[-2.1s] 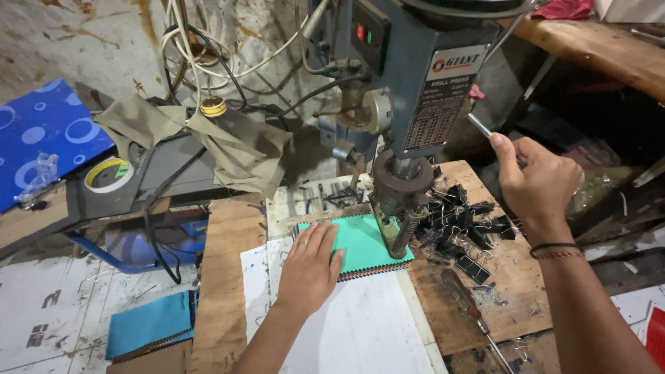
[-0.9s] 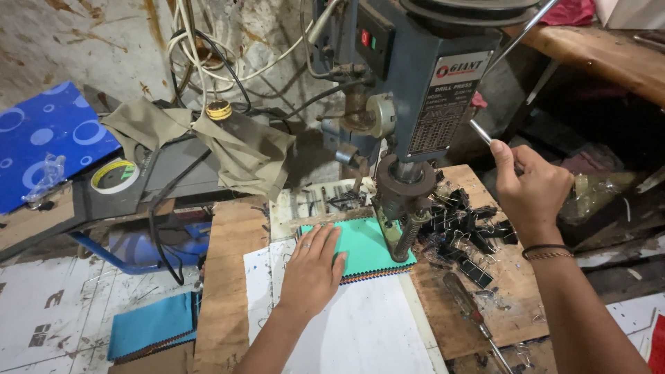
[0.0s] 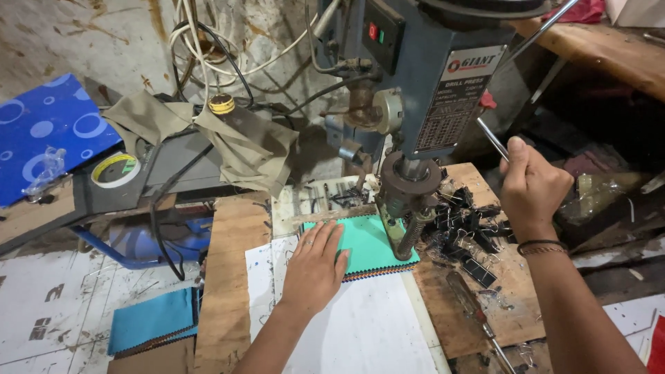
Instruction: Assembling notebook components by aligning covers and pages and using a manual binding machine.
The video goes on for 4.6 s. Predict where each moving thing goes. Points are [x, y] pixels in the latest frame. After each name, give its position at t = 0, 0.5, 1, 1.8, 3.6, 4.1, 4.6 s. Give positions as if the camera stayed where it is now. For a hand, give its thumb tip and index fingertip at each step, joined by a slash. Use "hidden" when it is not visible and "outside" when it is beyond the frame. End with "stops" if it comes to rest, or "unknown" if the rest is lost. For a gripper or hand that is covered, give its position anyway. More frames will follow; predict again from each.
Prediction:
drill press feed handle with red knobs: [492, 138] [491, 138] [488, 136] [499, 137] hidden [486, 150] [485, 150]
right hand: [522, 141]/[501, 171] [519, 140]/[498, 174] [507, 130]/[482, 140] [512, 73]/[485, 49] unknown

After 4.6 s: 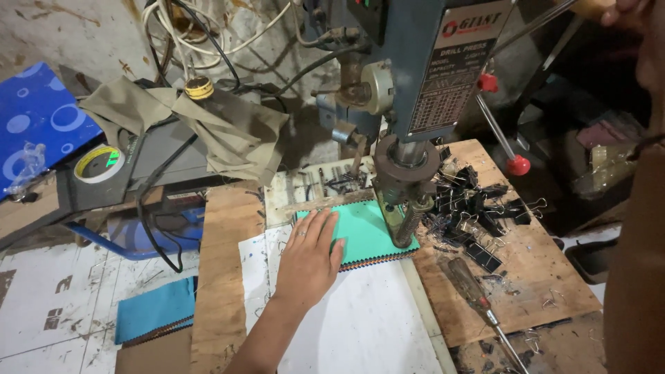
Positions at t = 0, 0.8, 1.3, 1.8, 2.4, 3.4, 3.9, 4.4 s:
drill press feed handle with red knobs: [495, 127] [492, 124] [490, 124] [487, 124] [483, 124] [477, 123] hidden hidden
right hand: outside/[631, 1] [649, 7]/[633, 12] unknown

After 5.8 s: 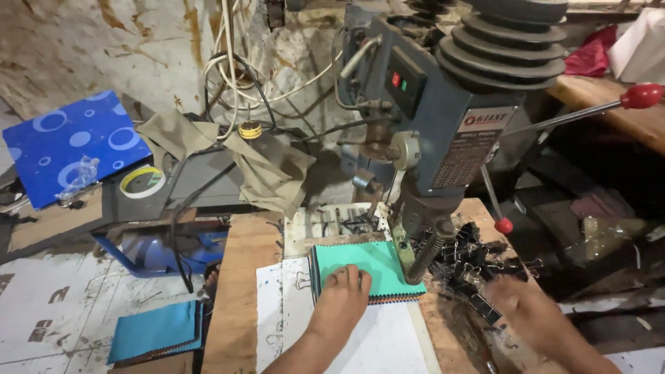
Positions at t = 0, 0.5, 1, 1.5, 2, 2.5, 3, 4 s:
green and blue fabric swatch stack: [368, 270] [366, 302] outside outside outside outside outside outside
screwdriver with dark handle: [476, 343] [476, 343] [462, 337] [437, 331] [445, 357] outside [477, 335] [459, 372]
left hand: [351, 288]/[353, 276] [374, 321]/[373, 321] outside [410, 367]/[378, 364] [403, 363]/[385, 342] [402, 360]/[384, 344] [399, 361]/[377, 346] [403, 360]/[377, 351]
right hand: [492, 289]/[490, 285] [466, 347]/[448, 303] [463, 349]/[438, 305] [446, 353]/[451, 309] [451, 373]/[477, 350] outside/[435, 367] [469, 335]/[460, 284] [402, 357]/[390, 328]

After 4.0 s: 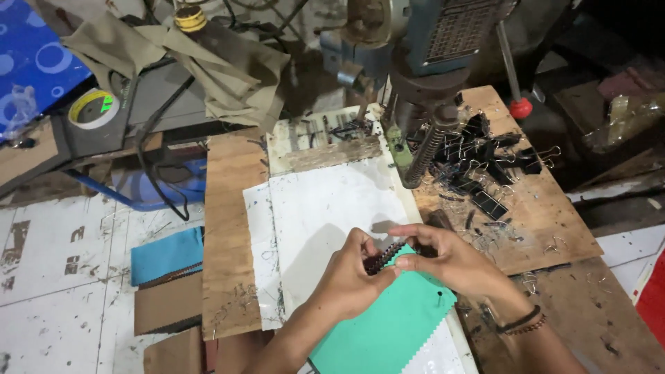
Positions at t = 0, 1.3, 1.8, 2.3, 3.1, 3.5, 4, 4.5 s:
green and blue fabric swatch stack: [382, 320] [344, 296] [354, 304] [358, 309] [361, 314] [362, 314] [360, 316] [357, 304]
left hand: [398, 262]/[371, 256] [376, 350]/[382, 363] [345, 339]/[320, 285] [345, 344]/[327, 292] [392, 348]/[396, 300] [392, 349]/[397, 301] [394, 348]/[398, 299] [390, 343]/[393, 293]
right hand: [396, 260]/[384, 233] [407, 247]/[392, 223] [378, 272]/[387, 234] [379, 281]/[384, 238] outside outside outside outside

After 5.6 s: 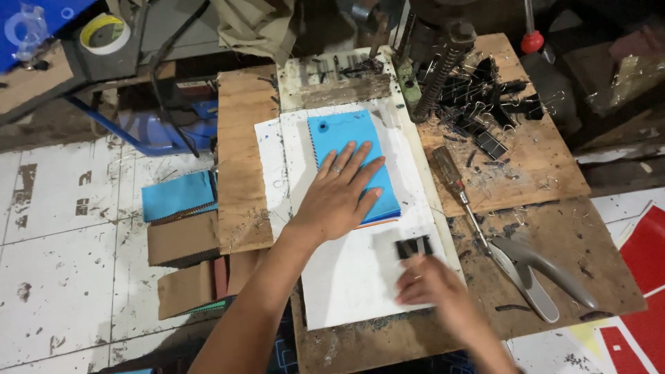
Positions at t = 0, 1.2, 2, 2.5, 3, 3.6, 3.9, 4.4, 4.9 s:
green and blue fabric swatch stack: [353, 169] [358, 172] [254, 137] [254, 136] [247, 133] [250, 142] stops
brown fabric swatch stack: [183, 237] [183, 237] [183, 237] [183, 237] [183, 237] [183, 237] [177, 240] [168, 239] [166, 238]
left hand: [378, 192]/[381, 160] [328, 177]/[316, 184] [210, 145]/[210, 147] [221, 173]/[198, 153] [200, 175]/[184, 154] [159, 239]/[155, 241] [161, 260]/[149, 254] [152, 256]/[139, 259] [155, 243]/[176, 240]
right hand: [416, 259]/[399, 270] [346, 174]/[377, 179] [233, 139]/[264, 131] [252, 156]/[266, 129] [237, 158]/[242, 123] [185, 203]/[193, 201] [198, 233]/[206, 236] [196, 230]/[205, 231] [183, 229]/[204, 221]

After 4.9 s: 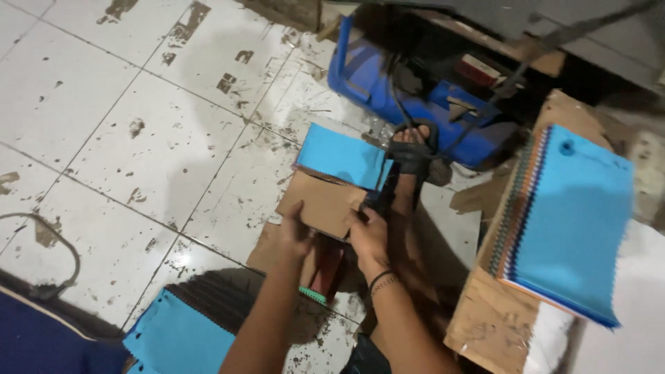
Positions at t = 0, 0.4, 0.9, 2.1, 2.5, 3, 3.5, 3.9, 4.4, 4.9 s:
brown fabric swatch stack: [322, 205] [322, 234] outside outside outside stops
blue fabric swatch stack: [342, 157] [342, 157] [342, 157] [342, 157] [342, 157] [345, 155] [346, 158] [340, 153] [336, 136] [404, 332]
left hand: [302, 195]/[316, 202] [272, 254]/[282, 242] outside outside outside [317, 158]/[306, 151] [308, 155]/[304, 147] [308, 159]/[301, 146] [323, 175]/[284, 126] [478, 359]/[440, 279]
right hand: [348, 210]/[361, 209] [383, 229]/[392, 211] outside outside outside [383, 141]/[399, 130] [378, 161]/[383, 170] [364, 150]/[374, 152] [349, 142]/[346, 122] outside

